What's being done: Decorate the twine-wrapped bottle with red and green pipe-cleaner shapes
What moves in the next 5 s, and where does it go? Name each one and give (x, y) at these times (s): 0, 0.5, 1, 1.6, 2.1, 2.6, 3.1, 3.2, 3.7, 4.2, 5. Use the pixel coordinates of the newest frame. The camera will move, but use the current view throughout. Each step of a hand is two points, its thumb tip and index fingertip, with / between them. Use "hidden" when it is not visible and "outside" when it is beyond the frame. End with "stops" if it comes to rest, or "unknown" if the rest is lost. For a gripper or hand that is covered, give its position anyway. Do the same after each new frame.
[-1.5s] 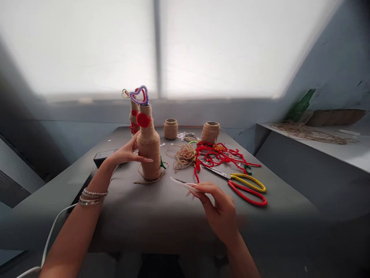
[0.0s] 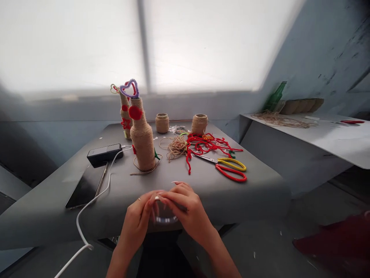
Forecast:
white tape roll: (164, 209) (161, 209) (157, 194) (163, 188) (158, 192) (153, 200) (162, 194) (161, 205) (155, 194) (153, 196) (159, 193)
left hand: (153, 197)/(155, 196) (151, 186)/(154, 197) (151, 190)/(152, 193) (151, 194)/(153, 192) (145, 193)/(147, 185) (170, 208)/(174, 204) (160, 211)/(159, 199) (156, 209)/(160, 218) (159, 210)/(166, 214) (161, 206)/(168, 206) (162, 209)/(171, 215)
right hand: (164, 199)/(156, 196) (166, 215)/(161, 186) (182, 188)/(172, 174) (171, 195)/(173, 174) (178, 185)/(170, 181) (164, 209)/(162, 190) (175, 195)/(164, 198) (173, 197)/(161, 197) (166, 195)/(168, 200) (169, 192)/(172, 205) (165, 200)/(177, 199)

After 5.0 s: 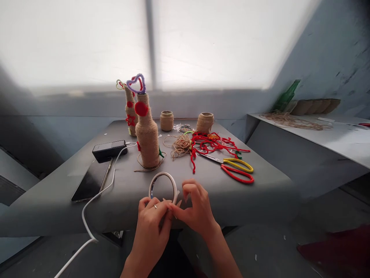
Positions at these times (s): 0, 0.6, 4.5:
white tape roll: (163, 191) (171, 193) (179, 172)
scissors with red and yellow handles: (227, 165) (227, 165) (208, 180)
left hand: (167, 207)/(175, 214) (171, 199)/(171, 184) (180, 177)/(183, 168)
right hand: (169, 199)/(182, 198) (185, 183)/(182, 187) (224, 191)/(230, 186)

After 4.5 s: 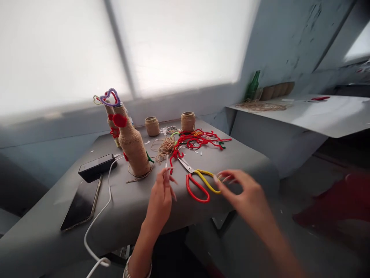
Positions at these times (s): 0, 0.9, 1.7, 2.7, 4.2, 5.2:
white tape roll: (168, 173) (180, 201) (194, 203) (156, 182) stops
scissors with red and yellow handles: (193, 174) (201, 181) (215, 182) (196, 206) (185, 203) (198, 206)
left hand: (169, 177)/(171, 169) (193, 211)/(184, 198) (187, 210)/(195, 207) (165, 186)/(171, 187) (165, 189)/(170, 191) (158, 186)/(165, 188)
right hand: (211, 181)/(215, 175) (193, 191)/(192, 179) (207, 181)/(214, 175) (191, 220)/(194, 208) (179, 213)/(182, 210) (192, 218)/(197, 211)

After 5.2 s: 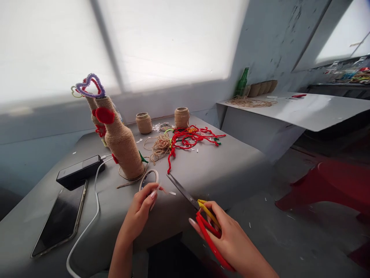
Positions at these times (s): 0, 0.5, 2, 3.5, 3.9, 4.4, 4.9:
white tape roll: (149, 188) (149, 189) (147, 189) (147, 184) (139, 189) (146, 208) (153, 224)
scissors with red and yellow handles: (199, 209) (196, 215) (190, 225) (185, 208) (202, 199) (201, 205) (187, 225)
left hand: (154, 190)/(162, 192) (152, 190)/(160, 193) (147, 198)/(153, 193) (157, 187)/(160, 189) (151, 193)/(156, 189) (160, 221)/(167, 222) (170, 242)/(176, 241)
right hand: (194, 224)/(197, 213) (191, 225)/(194, 222) (184, 240)/(188, 231) (179, 211)/(191, 220) (196, 207)/(203, 211) (183, 220)/(189, 215) (173, 226)/(179, 220)

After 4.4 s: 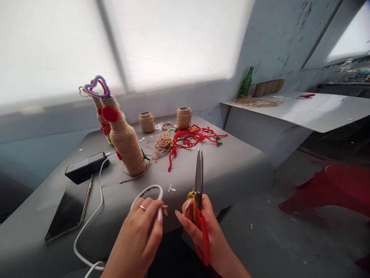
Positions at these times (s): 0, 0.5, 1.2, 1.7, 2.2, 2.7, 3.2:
white tape roll: (147, 201) (153, 216) (154, 213) (145, 188) (146, 185) (146, 182) (148, 195)
scissors with red and yellow handles: (198, 201) (185, 218) (192, 201) (186, 212) (182, 210) (185, 203) (232, 156)
left hand: (160, 213)/(166, 215) (168, 233)/(174, 233) (149, 223)/(160, 219) (145, 185)/(152, 188) (153, 182)/(158, 189) (155, 180)/(158, 181) (154, 189)/(153, 175)
right hand: (181, 213)/(187, 210) (172, 219)/(177, 214) (177, 201)/(184, 199) (181, 227)/(186, 223) (181, 220)/(181, 218) (185, 210)/(188, 218) (235, 161)/(235, 155)

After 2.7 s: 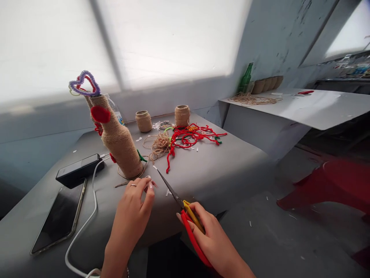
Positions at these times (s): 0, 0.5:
white tape roll: (142, 186) (143, 202)
scissors with red and yellow handles: (183, 207) (232, 156)
left hand: (151, 184)/(155, 184) (149, 195)/(148, 179)
right hand: (183, 215)/(186, 223) (236, 161)/(235, 155)

